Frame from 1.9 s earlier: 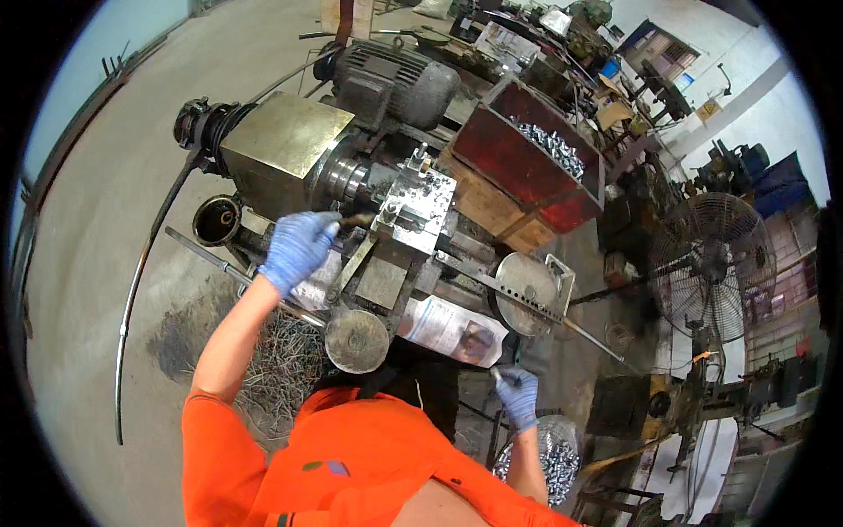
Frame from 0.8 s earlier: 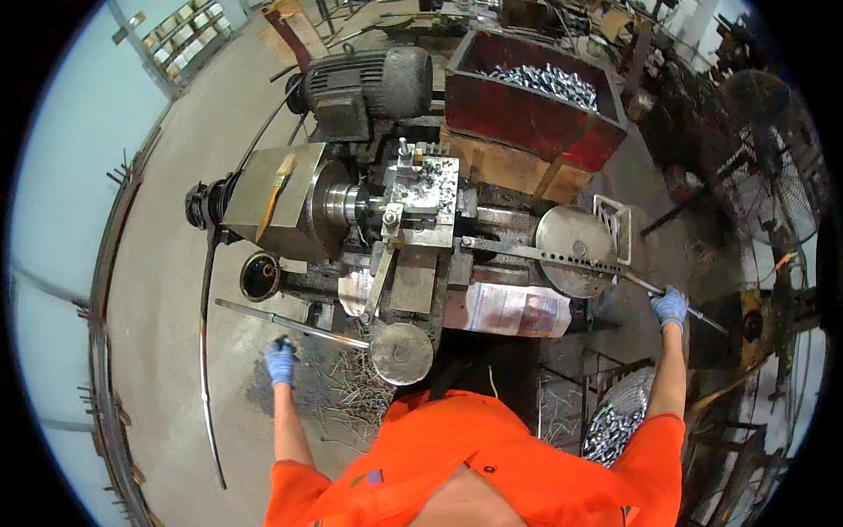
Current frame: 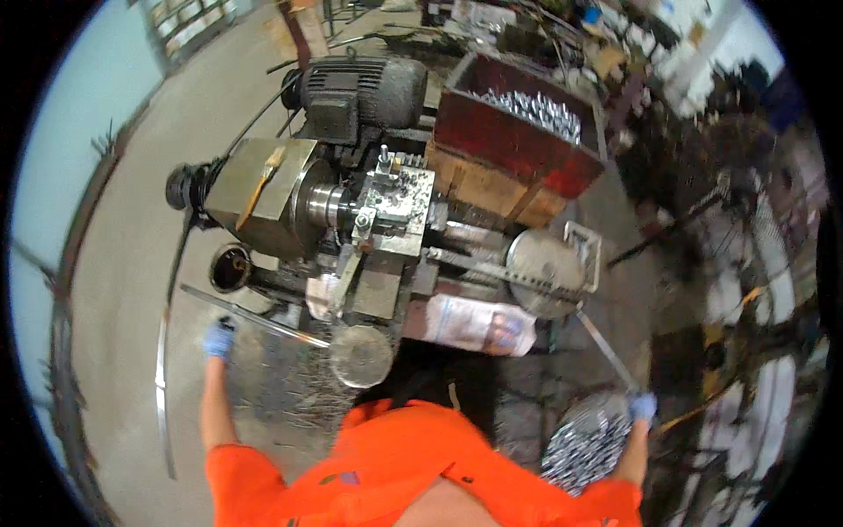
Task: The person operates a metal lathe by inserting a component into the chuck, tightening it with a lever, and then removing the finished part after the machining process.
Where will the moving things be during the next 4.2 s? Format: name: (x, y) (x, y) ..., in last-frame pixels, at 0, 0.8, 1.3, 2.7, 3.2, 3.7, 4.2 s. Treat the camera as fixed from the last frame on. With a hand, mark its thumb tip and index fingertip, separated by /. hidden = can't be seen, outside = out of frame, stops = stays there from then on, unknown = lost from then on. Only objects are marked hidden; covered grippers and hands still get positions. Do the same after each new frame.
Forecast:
lathe tool carriage block: (396, 208) (405, 197) (407, 196) stops
left hand: (229, 324)/(226, 323) (224, 276)/(227, 285) stops
right hand: (627, 389)/(638, 392) (624, 424)/(631, 431) (622, 430)/(628, 435) (618, 431)/(624, 437) (614, 434)/(623, 437) stops

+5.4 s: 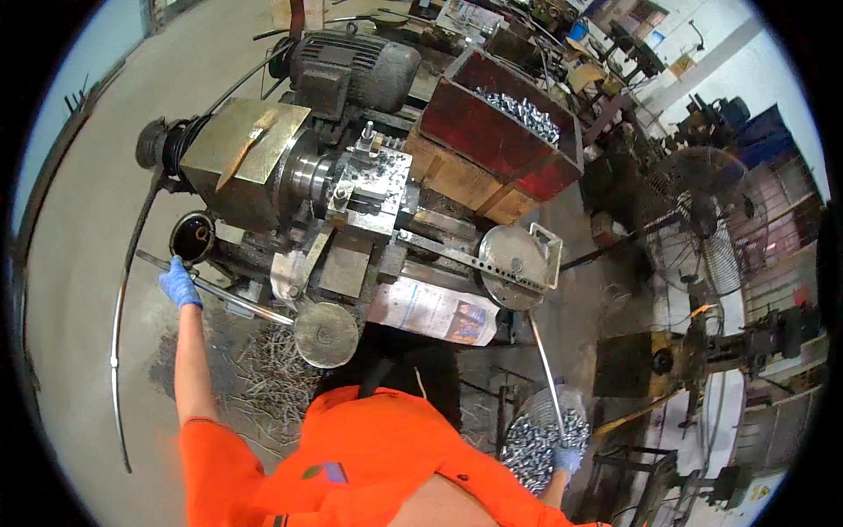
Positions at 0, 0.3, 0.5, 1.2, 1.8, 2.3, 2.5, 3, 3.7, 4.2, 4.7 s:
wooden-handled brush: (246, 148) (246, 148) (246, 148) (246, 148) (246, 148) (246, 148) (246, 148) (246, 148) (246, 148) (246, 148) (236, 131)
steel feed lever with large disc: (548, 374) (546, 376) (547, 381) (550, 367) (585, 294) (592, 297) stops
long curved chuck lever: (117, 320) (117, 320) (117, 320) (117, 320) (117, 320) (117, 320) (117, 320) (117, 320) (148, 278) (146, 278) (119, 325)
small shiny metal fitting: hidden hidden hidden hidden hidden (322, 181) (322, 181) (322, 181) (363, 154) (398, 133) hidden
small shiny metal fitting: hidden hidden hidden hidden hidden (523, 373) (523, 366) (478, 230) hidden hidden (466, 271)
left hand: (176, 254)/(180, 262) (175, 254)/(178, 260) (175, 255)/(179, 260) (172, 261)/(178, 268) (171, 271)/(180, 279) (238, 288)/(226, 290) (245, 288)/(233, 288) (190, 283)/(188, 280) (147, 312)/(150, 333) (153, 306)/(144, 309) (232, 155)/(219, 133)
right hand: (560, 442)/(567, 450) (558, 443)/(564, 453) (555, 446)/(563, 454) (549, 381)/(564, 378) (563, 298)/(590, 287) (513, 367)/(524, 367) (511, 362)/(521, 364) (455, 232)/(469, 221) (296, 197)/(322, 182) (385, 122)/(416, 130) (446, 277)/(458, 255)

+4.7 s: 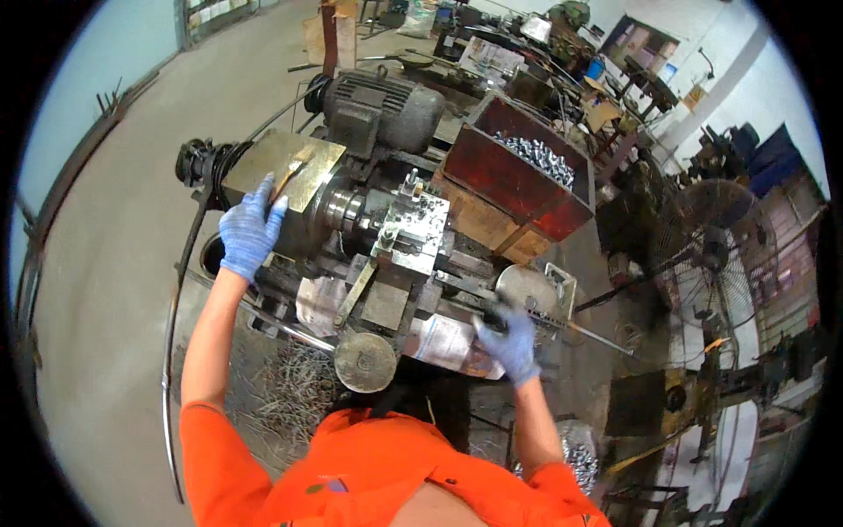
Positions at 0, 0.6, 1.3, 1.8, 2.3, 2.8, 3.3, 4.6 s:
wooden-handled brush: (288, 174) (364, 230) (287, 169) (279, 186) stops
small shiny metal fitting: (494, 320) (523, 381) hidden hidden hidden hidden hidden (462, 329)
left hand: (281, 196)/(268, 172) (353, 242)/(351, 234) (266, 206)/(263, 188) (281, 294)/(269, 299) (286, 292)/(277, 305) (281, 291)/(273, 298) (279, 294)/(271, 296) (443, 320)/(452, 333)
right hand: (475, 325)/(486, 306) (508, 376)/(514, 369) (538, 391)/(546, 390) (559, 457)/(561, 465) (522, 466)/(531, 467) (518, 466)/(529, 468) (524, 460)/(534, 465) (441, 367)/(446, 346)

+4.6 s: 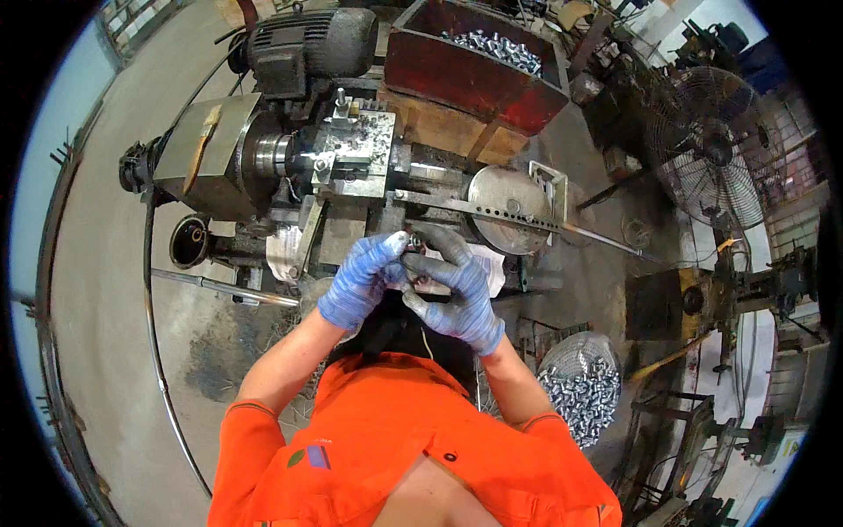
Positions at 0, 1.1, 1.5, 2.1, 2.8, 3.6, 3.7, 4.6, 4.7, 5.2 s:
steel feed lever with large disc: (606, 241) (606, 241) (606, 241) (606, 241) (606, 241) (601, 246) (602, 245) (583, 316) stops
long curved chuck lever: (155, 345) (155, 345) (140, 326) (117, 322) (91, 346) stops
small shiny metal fitting: (415, 242) (295, 162) hidden hidden (297, 163) hidden hidden hidden hidden hidden
left hand: (396, 235)/(413, 248) (160, 272)/(155, 267) (167, 344)/(160, 346) (155, 363)/(150, 361) (181, 313)/(182, 316) (188, 295)/(189, 298) (170, 286)/(170, 285) (211, 251)/(204, 253) stops
right hand: (405, 290)/(405, 265) (296, 198)/(322, 174) (291, 187)/(318, 167) (283, 193)/(310, 170) (355, 176)/(375, 162) (585, 259)/(600, 239) (587, 256)/(602, 241) (603, 376)/(612, 380) stops

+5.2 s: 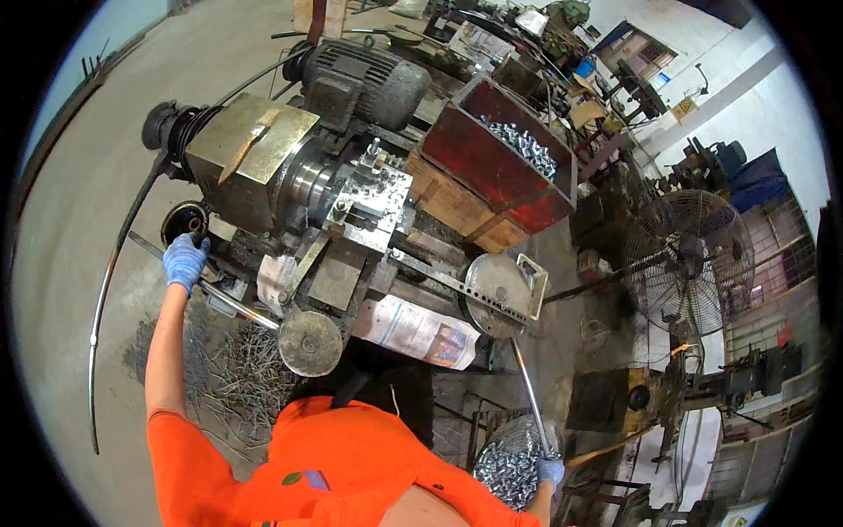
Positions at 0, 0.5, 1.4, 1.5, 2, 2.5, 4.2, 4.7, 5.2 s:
steel feed lever with large disc: (531, 397) (529, 397) (529, 400) (528, 400) (528, 400) (526, 400) (523, 402) (559, 367) (565, 324)
right hand: (542, 458)/(549, 462) (539, 457)/(544, 462) (534, 461)/(547, 465) (533, 461)/(546, 466) (531, 463)/(542, 467) (531, 466)/(540, 470) (517, 432)/(531, 438) (557, 364)/(567, 365) (522, 352)/(545, 345)

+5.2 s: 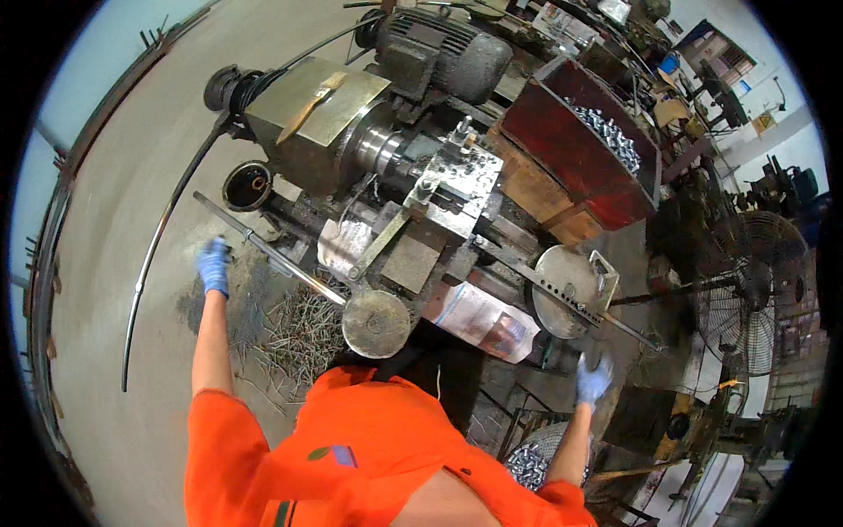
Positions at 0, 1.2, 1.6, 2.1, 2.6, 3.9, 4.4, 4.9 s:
long curved chuck lever: (151, 250) (151, 250) (151, 250) (151, 250) (151, 250) (151, 250) (173, 261) (189, 233)
small shiny metal fitting: hidden (541, 397) (540, 399) (552, 346) (534, 321) (544, 303) hidden hidden
long curly metal shaving: (350, 204) (348, 211) (350, 220) (255, 309) (227, 348) hidden hidden hidden
left hand: (225, 235)/(227, 236) (313, 224)/(337, 236) (325, 260)/(328, 265) (254, 298)/(250, 302) (222, 320)/(224, 325) (192, 278)/(191, 266) (163, 281)/(168, 300) (190, 273)/(177, 276)
right hand: (582, 357)/(607, 353) (530, 391)/(535, 392) (528, 391)/(534, 393) (536, 338)/(545, 335) (512, 313)/(518, 302) (519, 296)/(525, 283) (382, 186)/(409, 173) (395, 167)/(431, 169)

